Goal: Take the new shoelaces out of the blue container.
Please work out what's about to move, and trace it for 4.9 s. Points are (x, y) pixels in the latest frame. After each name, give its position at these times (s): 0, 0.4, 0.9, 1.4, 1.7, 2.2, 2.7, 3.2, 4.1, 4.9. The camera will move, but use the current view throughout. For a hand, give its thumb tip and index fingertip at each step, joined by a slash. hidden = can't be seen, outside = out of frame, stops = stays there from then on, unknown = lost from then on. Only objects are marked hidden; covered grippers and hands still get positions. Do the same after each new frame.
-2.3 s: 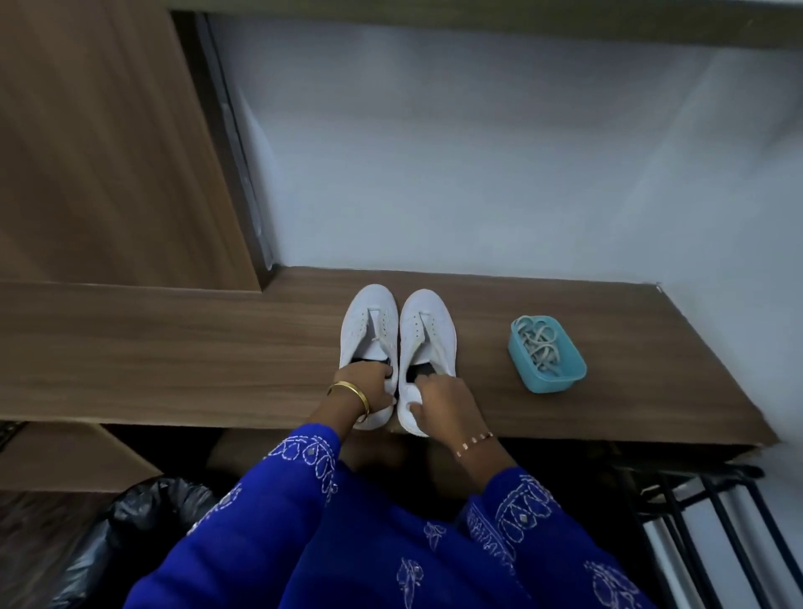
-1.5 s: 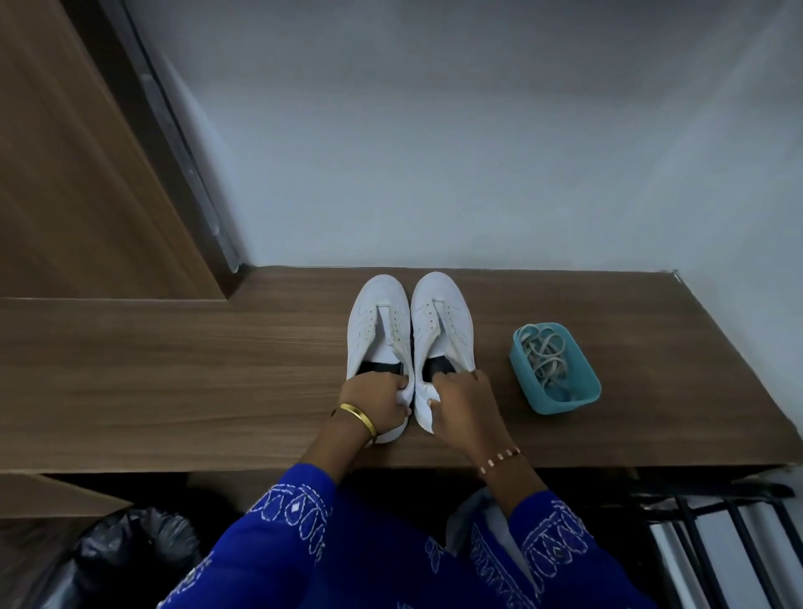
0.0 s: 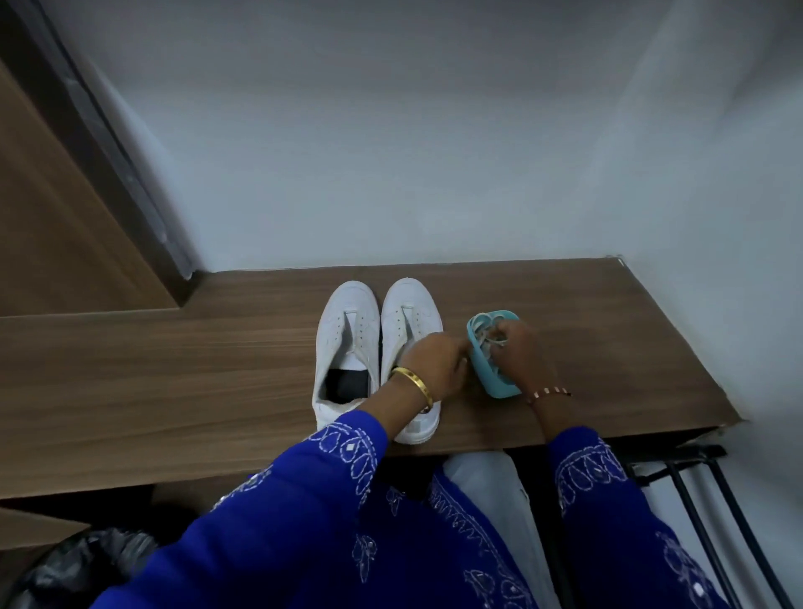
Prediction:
off-white shoelace: (491, 339) (491, 338) (508, 309) (499, 282) (513, 285) (543, 273) (520, 281) (520, 296) (451, 282) (488, 303)
off-white shoelace: hidden hidden (518, 352) (511, 347) (512, 344) (536, 336) (514, 354) stops
left hand: (465, 352)/(463, 348) (487, 365)/(487, 337) (504, 342)/(489, 291) (480, 290)/(471, 310) (466, 314)/(462, 323) (509, 318)/(504, 321) (524, 281)/(517, 293) (517, 307)/(506, 318) (443, 237)/(452, 237) (439, 298)/(445, 303)
right hand: (493, 341)/(491, 333) (496, 352)/(498, 342) (514, 281)/(518, 298) (519, 256)/(534, 273) (552, 237)/(550, 249) (582, 198)/(575, 188) (537, 231)/(529, 236) (552, 242)/(553, 228) (533, 330)/(524, 331) (581, 273)/(572, 262)

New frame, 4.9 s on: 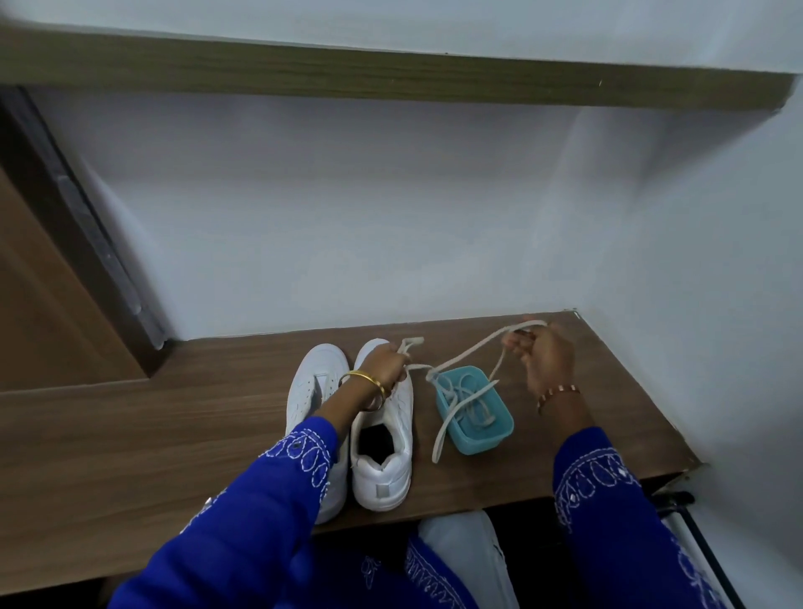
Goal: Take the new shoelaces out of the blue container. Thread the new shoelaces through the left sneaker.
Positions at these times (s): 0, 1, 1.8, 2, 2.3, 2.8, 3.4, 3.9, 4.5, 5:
off-white shoelace: (448, 362) (393, 349) (430, 345) (438, 350) (423, 339) (419, 344) (428, 341) (399, 327) (335, 349) (237, 403)
left hand: (402, 359)/(407, 363) (376, 316)/(387, 313) (425, 353)/(427, 366) (439, 358)/(441, 371) (418, 332)/(431, 341) (401, 328)/(414, 336) (432, 341)/(431, 365) (389, 307)/(399, 322) (325, 329)/(340, 344) (230, 384)/(232, 405)
right hand: (529, 330)/(519, 320) (482, 395)/(480, 383) (441, 320)/(438, 325) (450, 312)/(445, 312) (462, 354)/(452, 348) (473, 332)/(464, 337) (452, 296)/(443, 288) (423, 370)/(419, 372) (344, 388)/(338, 379) (265, 411)/(261, 407)

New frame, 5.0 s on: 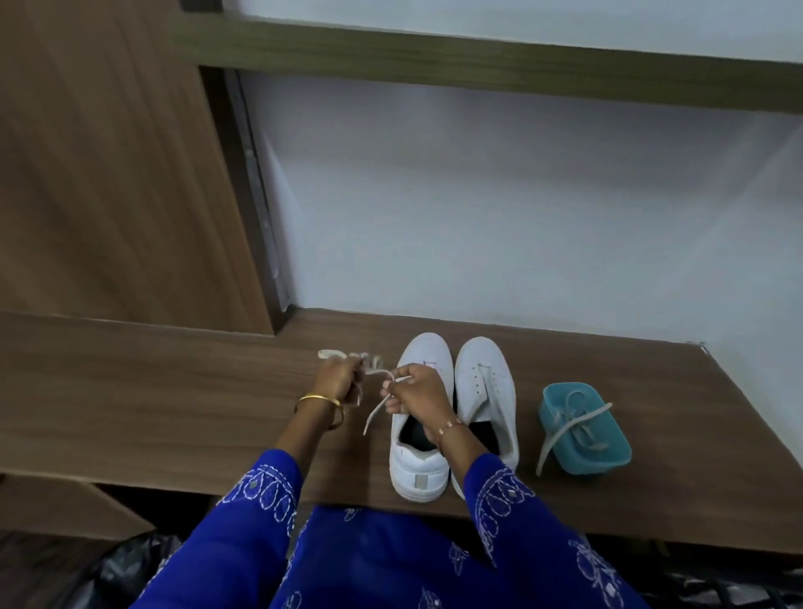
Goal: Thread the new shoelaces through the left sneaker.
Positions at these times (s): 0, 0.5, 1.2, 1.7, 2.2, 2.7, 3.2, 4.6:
white sneaker: (420, 417) (420, 417) (420, 417) (420, 417) (426, 414) (427, 423) (429, 432) (430, 434)
white sneaker: (487, 412) (487, 412) (487, 419) (508, 424) (523, 425) stops
off-white shoelace: (366, 373) (359, 409) (347, 425) (347, 425) (347, 425) (347, 425) (344, 418) (394, 403)
left hand: (358, 355)/(361, 374) (356, 386)/(348, 390) (466, 414)/(462, 405) (495, 431)/(493, 415) (447, 399)/(461, 380) (402, 428)/(412, 403) (375, 428)/(388, 421) (400, 398)/(404, 411)
right hand: (388, 386)/(386, 382) (428, 382)/(415, 380) (503, 427)/(506, 401) (526, 424)/(521, 416) (495, 413)/(495, 399) (455, 439)/(446, 397) (439, 414)/(438, 392) (474, 344)/(469, 344)

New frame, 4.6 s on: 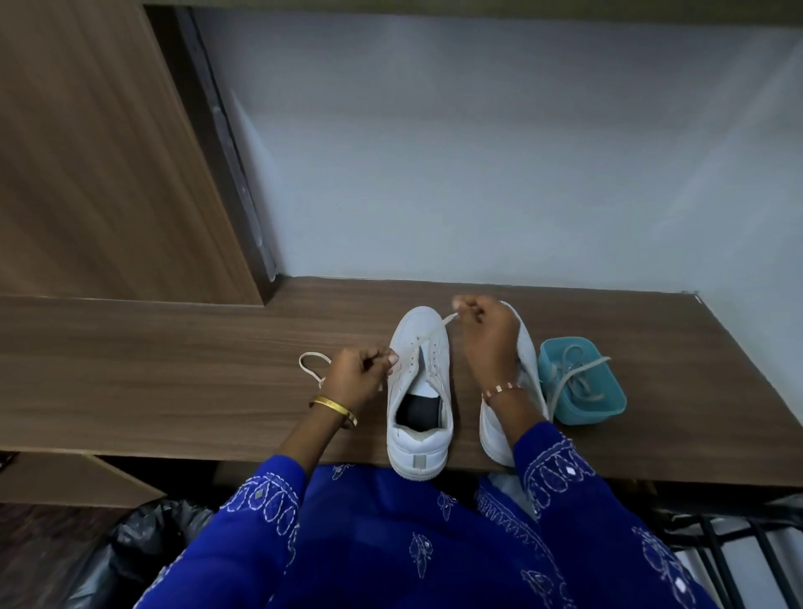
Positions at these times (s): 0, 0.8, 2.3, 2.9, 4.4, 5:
off-white shoelace: (383, 363) (343, 380) (376, 331) (393, 290) (418, 212) (437, 176)
left hand: (389, 358)/(394, 370) (374, 397)/(399, 387) (407, 273)/(416, 289) (386, 280)/(384, 305) (428, 198)/(436, 227) (430, 166)/(447, 182)
right hand: (461, 300)/(457, 301) (400, 383)/(401, 381) (410, 326)/(417, 307) (496, 262)/(492, 265) (455, 246)/(450, 253) (447, 229)/(454, 211)

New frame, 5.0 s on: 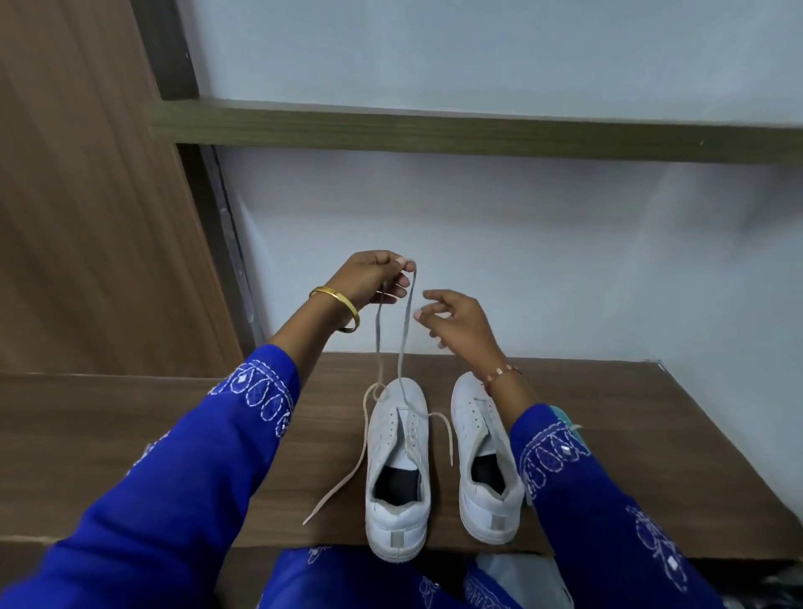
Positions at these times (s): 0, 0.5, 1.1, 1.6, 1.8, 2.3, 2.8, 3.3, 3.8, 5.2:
off-white shoelace: (405, 266) (405, 223) (398, 223) (404, 260) (389, 268) (414, 316) (407, 313) (422, 333) (421, 310) (413, 378)
left hand: (400, 259)/(413, 271) (403, 213)/(417, 225) (397, 208)/(408, 223) (399, 182)/(411, 181) (353, 137)/(357, 134) (393, 329)/(396, 344) (368, 302)/(372, 318) (375, 332)/(381, 355) (424, 366)/(432, 379) (417, 378)/(420, 388)
right hand: (416, 309)/(423, 293) (404, 331)/(397, 336) (417, 324)/(417, 332) (384, 298)/(376, 312) (406, 333)/(403, 364) (420, 297)/(425, 318) (432, 289)/(435, 311) (423, 289)/(418, 296) (427, 280)/(416, 293) (411, 344)/(427, 359)

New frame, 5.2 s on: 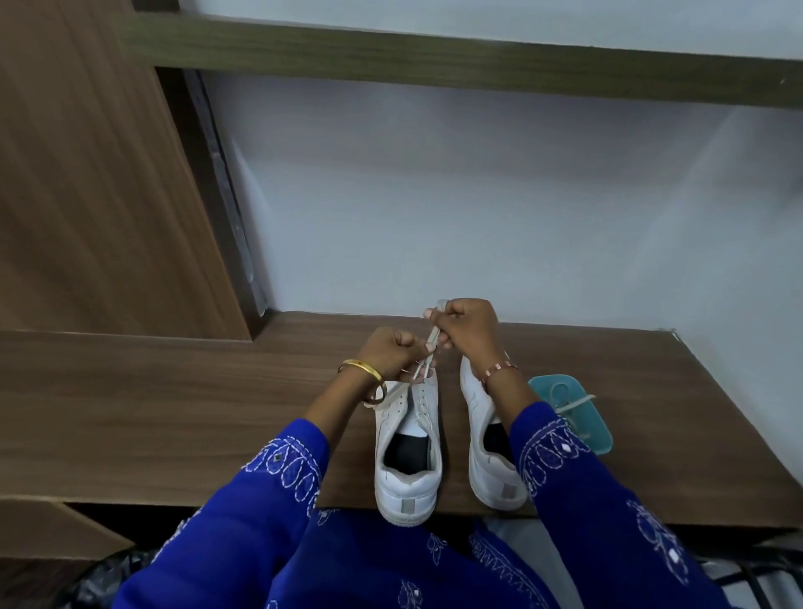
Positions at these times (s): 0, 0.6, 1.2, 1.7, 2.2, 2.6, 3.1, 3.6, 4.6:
off-white shoelace: (428, 347) (422, 310) (419, 350) (413, 345) (414, 347) (415, 346) (416, 346) (417, 349) (410, 353)
left hand: (432, 347)/(436, 357) (423, 279)/(426, 285) (416, 347)/(414, 349) (378, 379)/(376, 387) (410, 376)/(412, 386) (410, 392)/(420, 390) (412, 382)/(414, 383) (411, 383)/(409, 383) (379, 364)/(394, 367)
right hand: (426, 310)/(444, 327) (432, 243)/(431, 252) (418, 359)/(421, 364) (444, 376)/(444, 374) (442, 384)/(432, 377) (428, 384)/(429, 389) (432, 384)/(433, 389) (436, 385)/(436, 379) (416, 405)/(426, 412)

